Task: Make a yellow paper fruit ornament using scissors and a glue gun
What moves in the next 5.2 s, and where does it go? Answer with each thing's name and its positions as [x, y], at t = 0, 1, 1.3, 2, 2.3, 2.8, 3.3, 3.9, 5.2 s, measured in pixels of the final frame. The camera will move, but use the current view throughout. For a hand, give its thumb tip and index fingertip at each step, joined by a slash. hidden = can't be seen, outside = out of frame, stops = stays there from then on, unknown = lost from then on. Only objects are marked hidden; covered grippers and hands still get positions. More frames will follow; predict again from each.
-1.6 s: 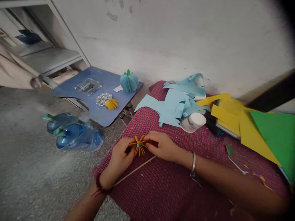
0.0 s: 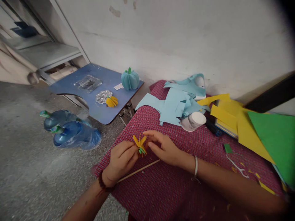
yellow paper fruit ornament with green stem: [140, 145] [140, 147] [139, 145] [141, 144] [142, 143] [140, 143] [141, 144] [140, 141] [214, 192]
left hand: [135, 150]/[138, 151] [134, 146]/[142, 146] [134, 144]/[138, 143] [135, 143]/[138, 144] [135, 143]/[137, 137] [129, 138]/[134, 139] [130, 149]/[135, 143] [135, 146]/[135, 147] outside/[206, 195]
right hand: [150, 144]/[142, 135] [143, 145]/[143, 148] [142, 141]/[142, 144] [146, 138]/[144, 142] [147, 138]/[144, 141] [145, 140]/[144, 143] [145, 139]/[143, 141] [163, 143]/[155, 137] outside

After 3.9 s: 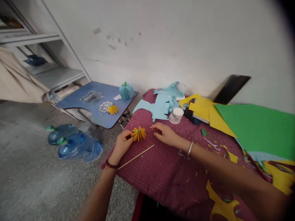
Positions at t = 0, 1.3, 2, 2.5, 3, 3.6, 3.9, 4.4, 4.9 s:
yellow paper fruit ornament with green stem: [139, 134] [175, 138] [204, 148] [221, 149] [253, 168] outside outside hidden hidden
left hand: [135, 138]/[135, 139] [179, 153]/[174, 143] [209, 156]/[195, 166] [230, 158]/[220, 163] [261, 187]/[257, 192] outside outside outside unknown
right hand: [156, 133]/[150, 129] [203, 153]/[198, 151] [243, 163]/[239, 163] [285, 174]/[279, 175] outside/[291, 190] outside outside unknown

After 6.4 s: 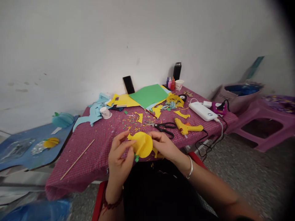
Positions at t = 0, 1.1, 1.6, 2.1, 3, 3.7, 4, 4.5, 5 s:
yellow paper fruit ornament with green stem: [141, 145] [143, 151] [141, 153] [140, 151] [143, 148] [142, 148] [142, 150] [141, 154] [133, 152]
left hand: [132, 146]/[137, 143] [140, 153]/[137, 156] [142, 156]/[141, 156] [139, 153]/[133, 149] [139, 145]/[141, 145] [145, 154]/[145, 155] [147, 158]/[147, 158] [143, 157]/[142, 157] [139, 152]/[136, 146]
right hand: [144, 141]/[149, 146] [142, 155]/[145, 153] [144, 153]/[144, 155] [145, 153]/[148, 153] [142, 143]/[145, 145] [138, 151]/[139, 150] [140, 149]/[142, 150] [140, 153]/[146, 155] [139, 151]/[146, 154]

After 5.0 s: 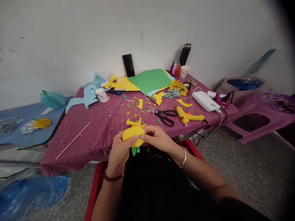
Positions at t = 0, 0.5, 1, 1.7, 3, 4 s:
yellow paper fruit ornament with green stem: [134, 136] [127, 135] [127, 142] [133, 142] [139, 143] [144, 145]
black-handled scissors: [161, 114] [161, 114] [159, 113] [155, 135] [160, 138] [165, 137]
left hand: [140, 136]/[137, 130] [131, 131]/[129, 129] [130, 138]/[128, 137] [135, 138]/[133, 136] [143, 140]/[139, 137] [149, 142]/[144, 138]
right hand: [140, 136]/[147, 139] [156, 120]/[153, 119] [168, 117]/[164, 110] [160, 148]/[151, 132] [159, 149]/[150, 137] [166, 146]/[155, 137]

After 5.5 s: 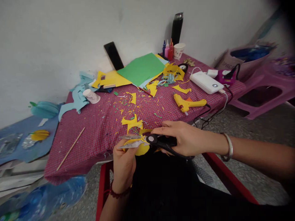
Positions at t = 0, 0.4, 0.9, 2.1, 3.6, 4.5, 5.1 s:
yellow paper fruit ornament with green stem: [138, 147] [140, 148] [141, 149] [144, 150] [142, 154] stops
left hand: [141, 142]/[137, 138] [140, 142]/[139, 139] [143, 141]/[141, 139] [143, 141]/[140, 138] [136, 144]/[138, 145] [141, 145]/[138, 140] [144, 146]/[142, 142]
right hand: [163, 149]/[151, 136] [163, 149]/[151, 136] [161, 150]/[151, 137] [162, 150]/[151, 138] [160, 155]/[149, 138] [164, 150]/[153, 136] [164, 148]/[153, 138]

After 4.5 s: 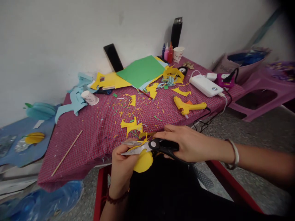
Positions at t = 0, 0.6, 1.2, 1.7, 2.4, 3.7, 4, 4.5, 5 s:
yellow paper fruit ornament with green stem: [142, 160] [143, 160] [137, 152] [129, 143] [120, 155] [132, 150] [132, 156] [131, 153] [129, 153]
black-handled scissors: [157, 146] [157, 147] [155, 110] [157, 112] stops
left hand: [141, 150]/[139, 144] [144, 151]/[142, 147] [134, 143]/[134, 143] [118, 138]/[122, 138] [107, 165]/[108, 149] [132, 158]/[125, 152] [123, 152]/[114, 149] [121, 158]/[125, 151] [128, 156]/[128, 162]
right hand: [165, 155]/[153, 140] [165, 153]/[154, 143] [164, 114]/[158, 107] [146, 133]/[144, 133] [128, 151]/[130, 154] [133, 143]/[139, 140] [133, 150]/[139, 144] [134, 146]/[139, 141] [136, 148]/[136, 142]

